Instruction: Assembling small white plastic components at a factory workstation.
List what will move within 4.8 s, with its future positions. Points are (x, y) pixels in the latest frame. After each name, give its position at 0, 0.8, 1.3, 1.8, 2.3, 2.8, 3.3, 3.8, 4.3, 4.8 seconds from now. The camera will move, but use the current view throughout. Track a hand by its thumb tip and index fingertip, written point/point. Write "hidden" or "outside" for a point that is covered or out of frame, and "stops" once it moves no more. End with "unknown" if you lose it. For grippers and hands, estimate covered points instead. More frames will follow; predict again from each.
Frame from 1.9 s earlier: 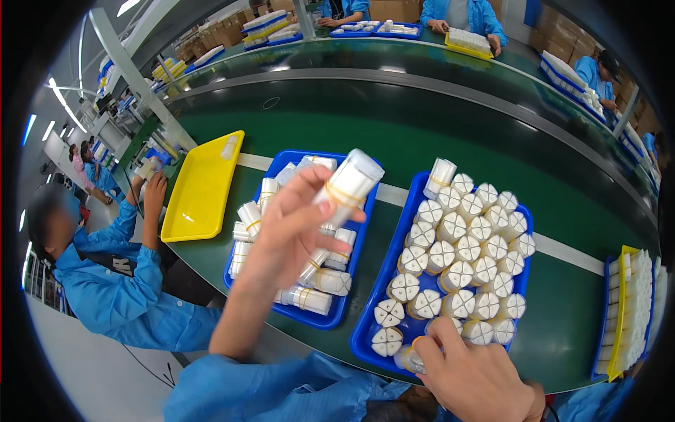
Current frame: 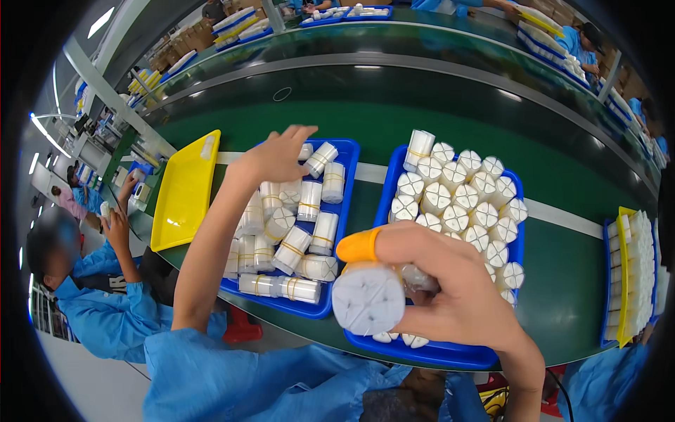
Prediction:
banded bundle of white plastic parts: (368, 296) (479, 340) (436, 341) (453, 335) stops
banded bundle of white plastic parts: (321, 158) (329, 145) (261, 208) (391, 215) (426, 246) (403, 237) (469, 292) (501, 311) (491, 306) (473, 294)
plastic-wrapped metal pick tool: (419, 279) hidden hidden (485, 271) (512, 259) (528, 247) (546, 297) (560, 294) (549, 308) (555, 275)
left hand: (301, 167)/(310, 138) (322, 158)/(335, 131) (292, 206)/(242, 191) (394, 230)/(370, 181) (418, 232)/(432, 201) (369, 198)/(418, 190) (454, 256)/(493, 246) (504, 283)/(521, 272) (495, 286)/(508, 265) (472, 265)/(483, 245)
right hand: (367, 324)/(362, 262) (486, 374)/(512, 312) (456, 349)/(447, 331) (445, 307)/(454, 246) (484, 260)/(474, 210) (487, 239)/(479, 225) (649, 219)/(622, 272) (659, 245)/(632, 282) (624, 198)/(607, 241) (644, 207)/(623, 255)

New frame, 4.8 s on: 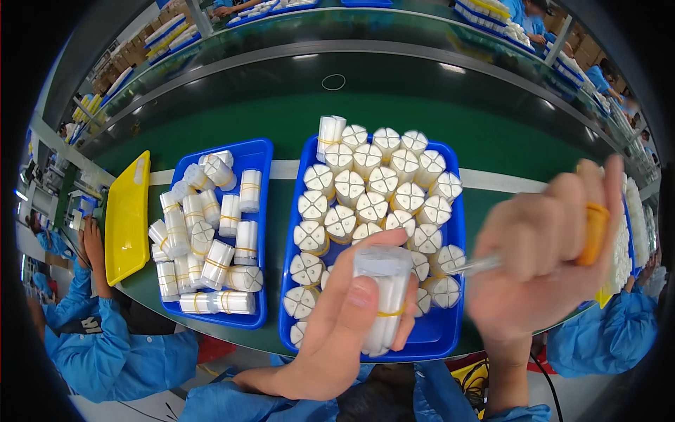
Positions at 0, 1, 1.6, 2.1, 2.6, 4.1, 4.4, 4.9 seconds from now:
banded bundle of white plastic parts: (382, 299) (397, 301) (322, 266) (295, 275) (299, 281) (295, 254) (280, 243) (330, 284)
plastic-wrapped metal pick tool: (487, 264) (453, 273) (486, 242) (351, 295) (358, 310) (387, 314) (427, 294) (485, 312)
left hand: (356, 275)/(394, 236) (383, 282)/(408, 243) (273, 244)/(340, 195) (241, 243)/(306, 208) (244, 256)/(309, 208) (300, 269)/(303, 211) (244, 242)/(287, 205) (315, 276)/(336, 226)
right hand: (609, 163)/(585, 229) (596, 180)/(562, 241) (430, 332)/(427, 183) (319, 329)/(299, 220) (320, 327)/(305, 248) (329, 313)/(313, 191) (340, 286)/(343, 189) (497, 220)/(437, 253)

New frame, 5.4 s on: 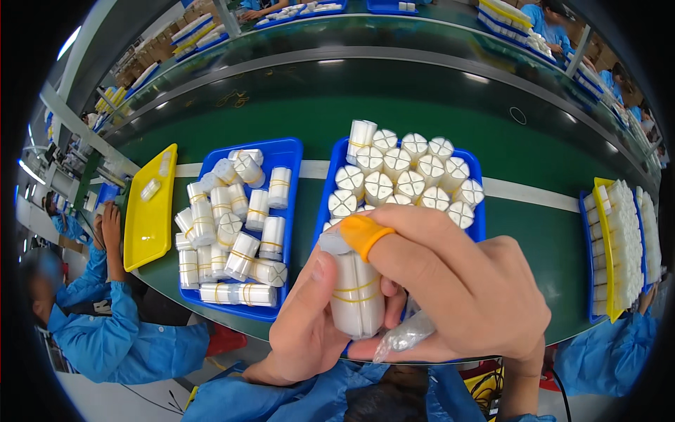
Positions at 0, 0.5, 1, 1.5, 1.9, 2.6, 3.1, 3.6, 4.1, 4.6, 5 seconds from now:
banded bundle of white plastic parts: (354, 285) (349, 282) (297, 246) (301, 295) (361, 306) (433, 355) (410, 334) stops
banded bundle of white plastic parts: (278, 188) (278, 188) (278, 188) (278, 188) (278, 188) (293, 179) (235, 213) (327, 279) (286, 222) (289, 262) (273, 255)
plastic-wrapped metal pick tool: (408, 333) (402, 352) (466, 294) (397, 280) (416, 292) (463, 375) (540, 375) (360, 375) (347, 379) (376, 263) (439, 252)
left hand: (321, 250)/(373, 221) (351, 280)/(350, 211) (297, 248)/(295, 184) (245, 241)/(328, 221) (290, 205)/(271, 184) (299, 194)/(277, 175) (241, 204)/(266, 195) (306, 302)/(236, 232) (259, 255)/(287, 196) (283, 252)/(299, 215) (225, 235)/(300, 207)
right hand: (381, 338)/(396, 249) (354, 323)/(370, 262) (387, 263)/(418, 182) (340, 336)/(331, 268) (352, 323)/(328, 251) (456, 383)/(449, 342) (498, 351)/(522, 285) (357, 327)/(372, 313) (336, 325)/(340, 336) (355, 255)/(336, 215) (389, 228)/(384, 193)

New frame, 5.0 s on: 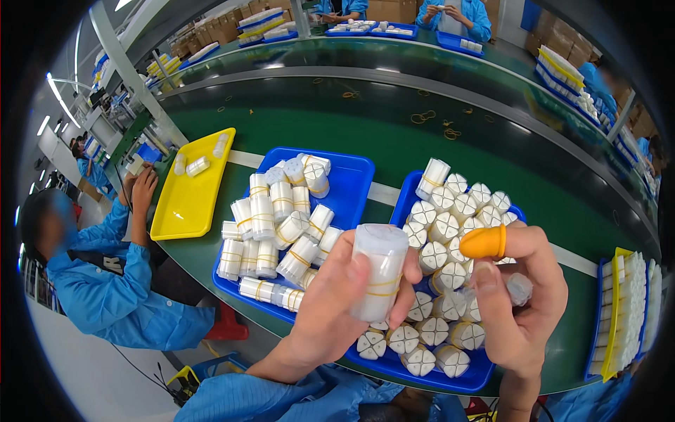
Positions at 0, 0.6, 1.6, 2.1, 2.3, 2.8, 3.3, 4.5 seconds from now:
banded bundle of white plastic parts: (377, 272) (374, 305) (498, 370) (478, 365) (469, 363) stops
banded bundle of white plastic parts: (328, 246) (328, 246) (340, 245) (381, 282) (397, 298) (395, 276) (373, 280) (537, 352)
plastic-wrapped metal pick tool: (514, 289) (417, 314) (511, 385) (507, 363) (465, 310) (492, 274) (422, 290) (560, 373)
left hand: (337, 246)/(402, 234) (327, 237)/(392, 202) (340, 261)/(349, 232) (385, 297)/(347, 235) (401, 333)/(370, 274) (371, 269)/(416, 252) (347, 237)/(364, 206) (339, 272)/(343, 260)
right hand: (478, 266)/(486, 240) (370, 353)/(377, 291) (487, 386)/(511, 363) (463, 371)/(499, 313) (425, 328)/(438, 257) (445, 298)/(450, 270) (370, 324)/(373, 268) (545, 363)/(548, 340)

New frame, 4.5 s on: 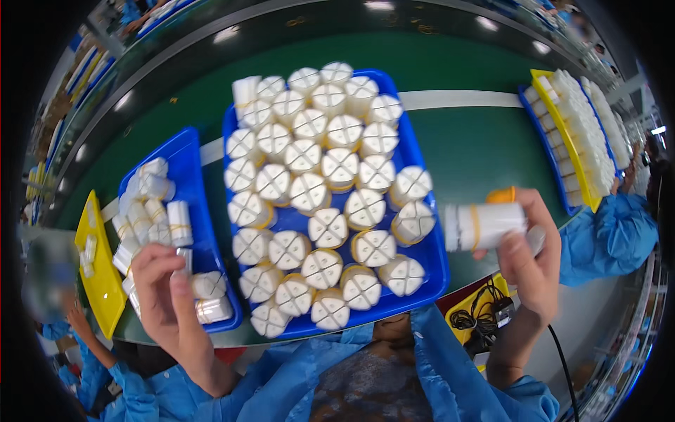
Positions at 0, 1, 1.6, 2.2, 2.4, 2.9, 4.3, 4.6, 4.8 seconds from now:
banded bundle of white plastic parts: (485, 227) (211, 297) (208, 280) (325, 294) (367, 327) (458, 294) (421, 257) stops
plastic-wrapped metal pick tool: (534, 242) (429, 323) (423, 341) (402, 304) (447, 313) (518, 312) hidden (443, 259) (439, 254)
left hand: (187, 273)/(185, 258) (148, 299)/(220, 201) (143, 268)/(210, 198) (243, 342)/(231, 176) (188, 284)/(141, 215) unknown
right hand: (505, 238)/(494, 205) (354, 322)/(390, 254) (358, 338)/(371, 287) (318, 349)/(325, 270) (355, 337)/(372, 261) (415, 309)/(464, 235) (446, 289)/(459, 238) (420, 279)/(438, 243) (421, 265)/(441, 240)

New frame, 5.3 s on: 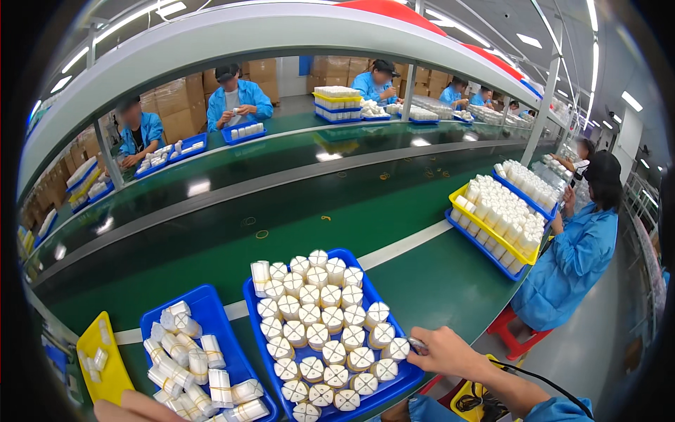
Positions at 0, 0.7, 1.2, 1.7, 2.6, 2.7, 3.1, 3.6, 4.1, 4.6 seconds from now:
banded bundle of white plastic parts: (385, 369) (358, 373) (350, 364) (437, 340) hidden hidden hidden hidden hidden hidden
banded bundle of white plastic parts: (397, 349) (371, 352) (357, 339) (467, 304) hidden hidden hidden hidden hidden hidden
banded bundle of white plastic parts: (220, 387) (220, 387) (220, 387) (220, 387) (220, 387) (220, 387) (220, 387) (220, 387) (224, 356) (272, 372)
large blue plastic tray: (329, 340) (328, 337) (320, 330) (405, 269) (504, 207) stops
plastic-wrapped metal pick tool: (418, 345) (425, 371) hidden hidden hidden hidden (556, 176) (372, 208) (307, 317) (290, 331)
right hand: (407, 355)/(421, 347) (407, 377)/(405, 338) (392, 362)/(384, 350) (499, 259)/(490, 258) (554, 200)/(548, 206) (562, 201)/(559, 211) (545, 168)/(537, 165) (343, 213)/(335, 206) (282, 324)/(280, 322) (302, 379)/(260, 346)

